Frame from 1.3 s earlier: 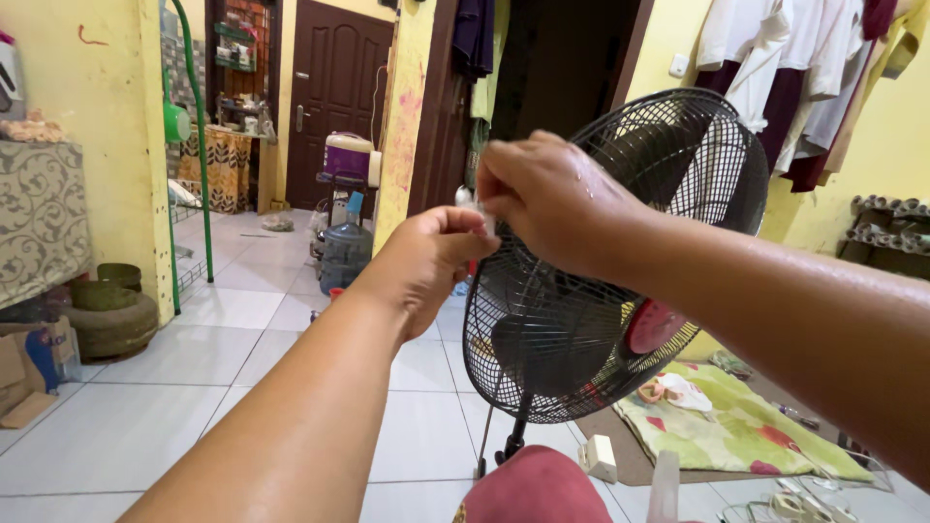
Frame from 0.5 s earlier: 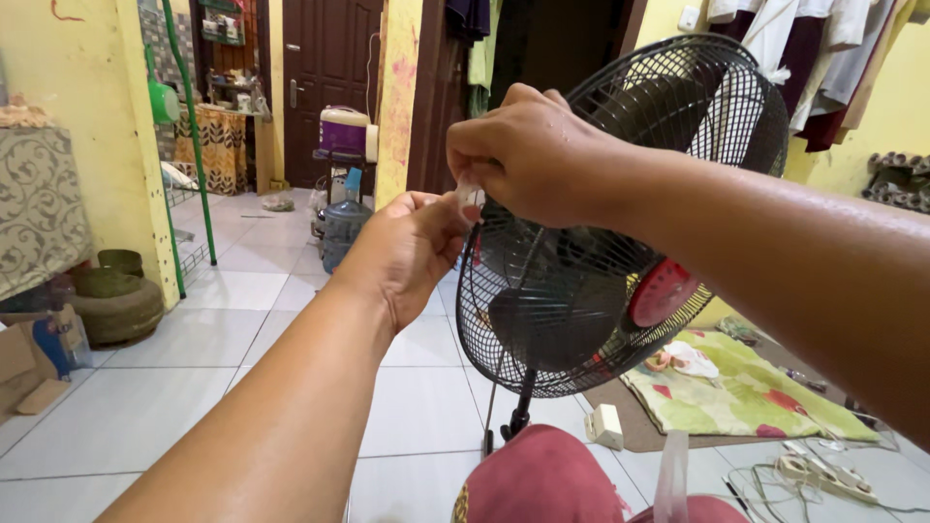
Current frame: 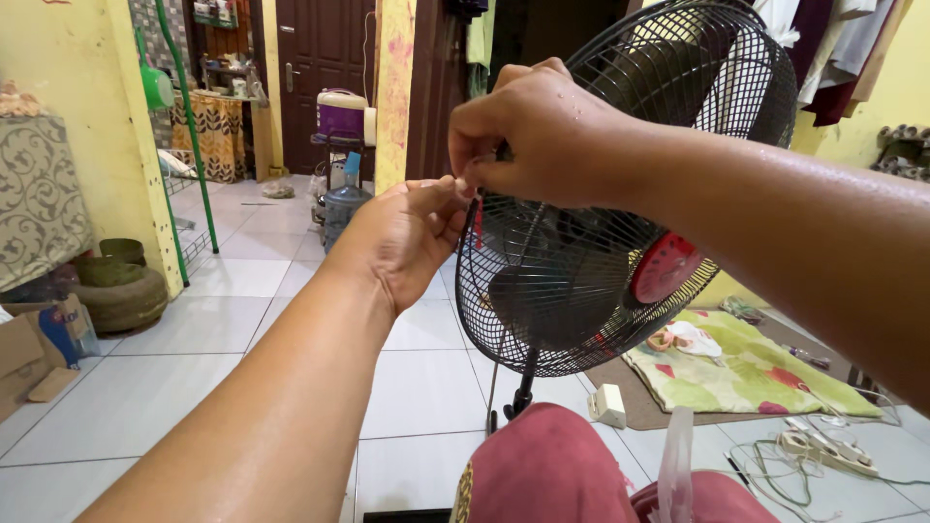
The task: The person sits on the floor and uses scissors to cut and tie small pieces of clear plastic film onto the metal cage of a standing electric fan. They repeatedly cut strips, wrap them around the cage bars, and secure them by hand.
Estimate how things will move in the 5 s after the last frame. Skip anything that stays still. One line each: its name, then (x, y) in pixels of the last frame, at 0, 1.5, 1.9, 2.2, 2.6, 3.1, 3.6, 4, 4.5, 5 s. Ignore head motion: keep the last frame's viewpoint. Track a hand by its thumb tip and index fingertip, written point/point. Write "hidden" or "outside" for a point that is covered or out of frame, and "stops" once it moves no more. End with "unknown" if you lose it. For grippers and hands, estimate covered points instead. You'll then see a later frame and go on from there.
small clear plastic strip: (472, 189) hidden hidden hidden (472, 185) (471, 182) (471, 183) (471, 181) (470, 183) (440, 176)
left hand: (450, 175)/(455, 182) (452, 178)/(447, 184) (452, 182)/(445, 181) (452, 183)/(443, 184) (455, 182)/(442, 189) (455, 207)/(456, 214) (459, 227)/(465, 228) (462, 244)/(472, 237) (445, 207)/(448, 221) (471, 185)/(455, 162)
right hand: (472, 186)/(473, 177) (454, 197)/(451, 188) (463, 189)/(460, 183) (469, 190)/(472, 179) (476, 171)/(464, 166) (494, 135)/(483, 146) (486, 135)/(475, 145) (483, 142)/(484, 144) (472, 141)/(467, 148) (447, 167)/(446, 152)

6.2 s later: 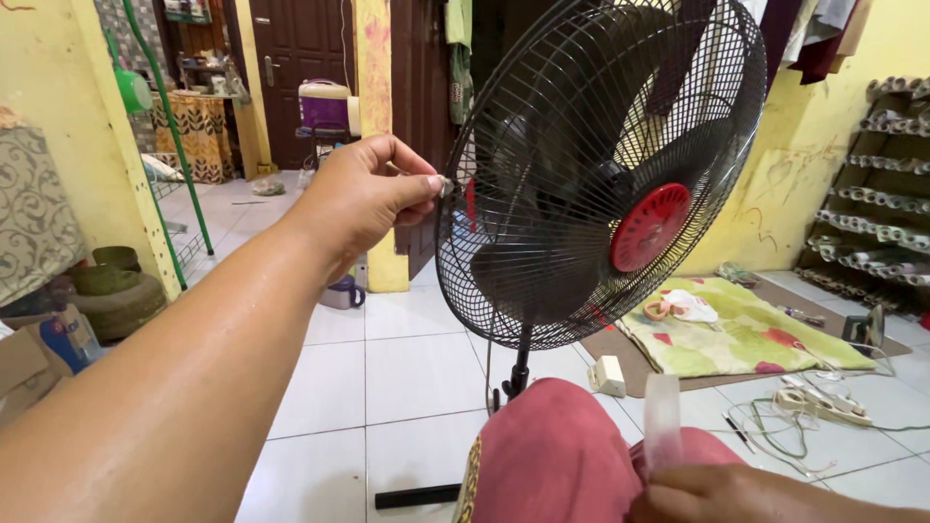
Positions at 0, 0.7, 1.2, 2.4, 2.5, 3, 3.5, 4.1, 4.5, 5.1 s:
black standing fan with red hub: (600, 167) (600, 167) (600, 167) (600, 167) (600, 167) (600, 167) (600, 167) (600, 167) (600, 167) (602, 207)
black-handled scissors: hidden (540, 310) (466, 219) (462, 223) (462, 224) (630, 407) (658, 483) outside stops
clear plastic bag: (663, 424) (663, 424) (663, 424) (663, 424) (663, 424) (663, 424) (663, 424) (697, 500) (688, 496) (706, 427)
tiny clear plastic scrap: hidden hidden hidden hidden hidden (433, 289) (601, 447) (635, 432) (653, 452) (653, 452)
left hand: (437, 178)/(429, 178) (435, 175)/(424, 179) (433, 184)/(426, 180) (434, 180)/(426, 188) (428, 182)/(423, 190) (435, 283)/(430, 283) (596, 433)/(582, 431) (619, 422)/(599, 421) (593, 367)/(565, 389) (524, 320)/(398, 310)
right hand: outside (568, 298)/(518, 350) (484, 204)/(449, 259) (464, 215)/(439, 249) (465, 216)/(441, 250) (629, 434)/(580, 411) outside (714, 473)/(662, 458) (685, 352)/(680, 379) (744, 244)/(721, 256)

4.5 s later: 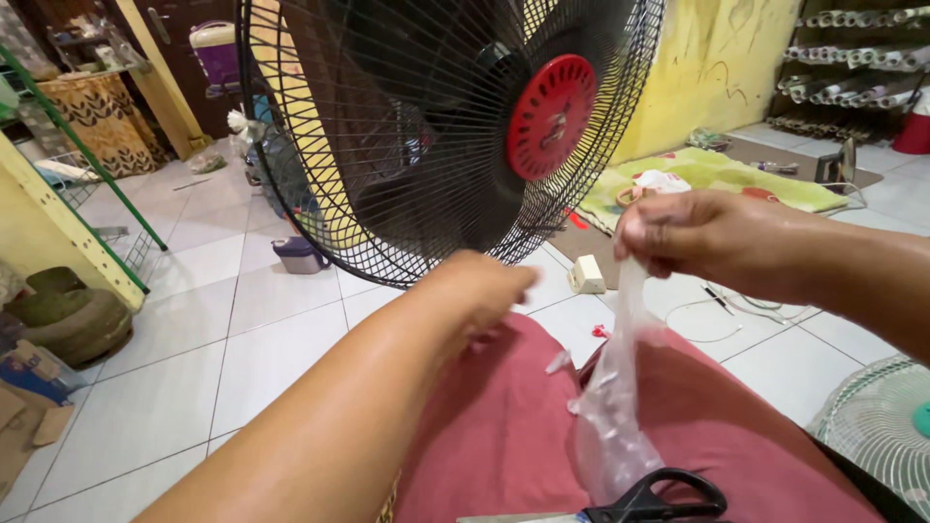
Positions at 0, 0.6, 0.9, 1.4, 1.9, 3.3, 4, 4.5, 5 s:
black standing fan with red hub: (458, 87) (453, 82) (458, 85) (440, 83) (417, 93) (409, 77) (371, 106) (366, 109) (366, 92)
clear plastic bag: (616, 400) (658, 309) (651, 206) (650, 196) (653, 207) (663, 201) (642, 228) (617, 249) (611, 283)
left hand: (534, 276)/(513, 303) (445, 244)/(311, 264) (438, 241)/(333, 261) (394, 245)/(309, 259) (336, 242)/(292, 243) (327, 237)/(277, 248) (251, 227)/(250, 229) (246, 228)/(241, 235) (255, 220)/(253, 219)
right hand: (622, 237)/(622, 268) (683, 100)/(661, 120) (679, 20)/(659, 33) (667, 1)/(665, 35) (659, 2)/(668, 33) outside/(654, 8) (650, 6)/(655, 29) (625, 52)/(619, 41) (671, 111)/(648, 111)

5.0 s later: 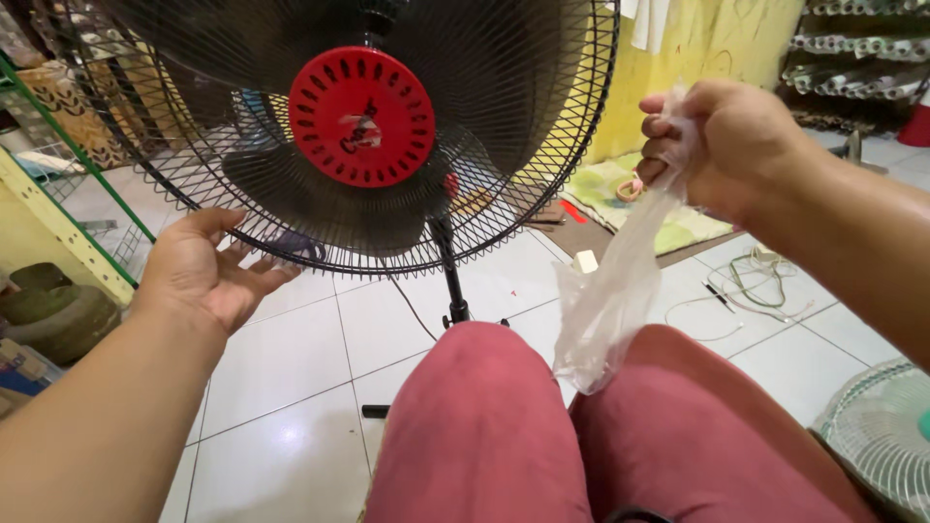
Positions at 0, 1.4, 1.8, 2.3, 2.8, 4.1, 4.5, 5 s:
clear plastic bag: (610, 283) (632, 237) (657, 236) (668, 260) (655, 263) (676, 274) (640, 281) (659, 258)
left hand: (240, 214)/(240, 213) (619, 152)/(606, 169) (604, 119)/(609, 126) (685, 183)/(671, 185) (650, 180)/(658, 187) (690, 184)/(664, 167) (649, 187)/(623, 178) (599, 217)/(591, 199)
right hand: (676, 103)/(652, 104) (701, 72)/(713, 45) (713, 146)/(696, 156) (703, 161)/(685, 162) (678, 162)/(663, 160) (694, 185)/(680, 178) (686, 188)/(672, 200) (794, 150)/(815, 185)

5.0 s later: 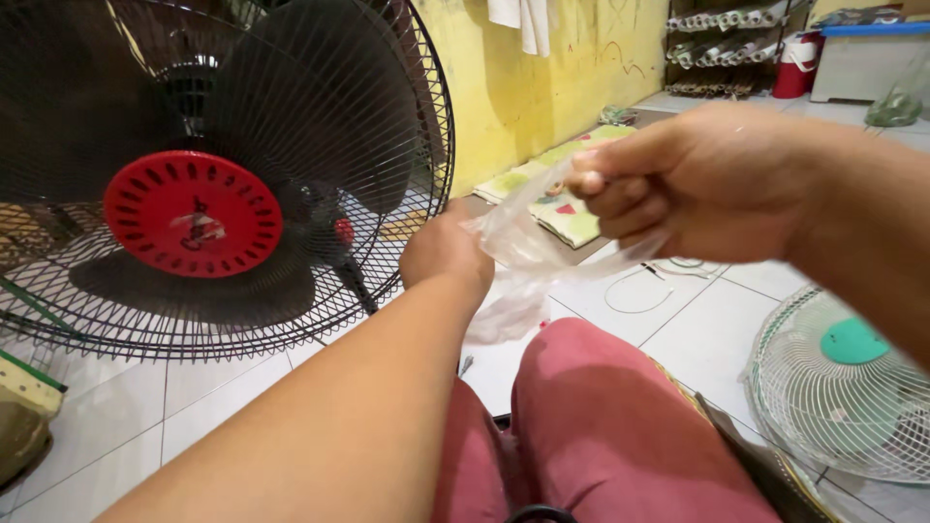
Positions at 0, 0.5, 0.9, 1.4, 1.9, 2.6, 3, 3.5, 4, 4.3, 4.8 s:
clear plastic bag: (523, 269) (546, 262) (585, 271) (585, 295) (606, 322) (619, 311) (646, 302) (658, 314) (629, 317) (556, 282) (520, 351)
left hand: (477, 237)/(469, 222) (479, 244)/(478, 235) (548, 240)/(549, 246) (560, 218)/(559, 231) (564, 200)/(551, 221) (532, 222)/(523, 235) (556, 206)/(554, 227) (574, 239)/(565, 277) (552, 248)/(540, 286) (468, 289)/(456, 311) (469, 350)/(450, 337)
right hand: (585, 161)/(604, 190) (658, 145)/(699, 177) (643, 204)/(648, 198) (572, 137)/(571, 169) (556, 197)/(569, 203) (554, 209)/(544, 169) (562, 190)/(567, 175) (582, 204)/(566, 171) (595, 174)/(580, 154) (646, 150)/(651, 144) (679, 226)/(689, 211)

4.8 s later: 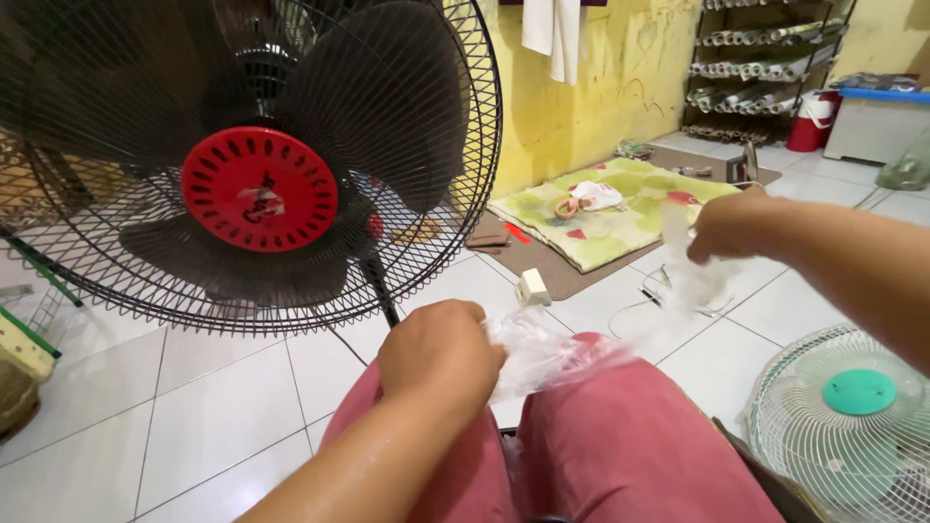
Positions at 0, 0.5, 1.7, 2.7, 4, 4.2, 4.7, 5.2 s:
clear plastic bag: (545, 353) (546, 334) (538, 376) (582, 458) stops
long clear plastic strip: (687, 264) (658, 350) (678, 331) (588, 175) (560, 205) (581, 235) (570, 261) (558, 290)
left hand: (497, 346)/(477, 332) (480, 314)/(466, 326) (584, 223)/(564, 243) (633, 220)/(588, 199) (558, 177)/(565, 132) (582, 191)/(595, 161) (572, 237)/(537, 217) (549, 252)/(515, 244)
right hand: (705, 250)/(715, 238) (599, 336)/(606, 343) (619, 228)/(629, 232) (623, 81)/(609, 112) (606, 174)/(580, 193) (597, 163)/(567, 184) (547, 195)/(515, 218) (541, 210)/(525, 221)

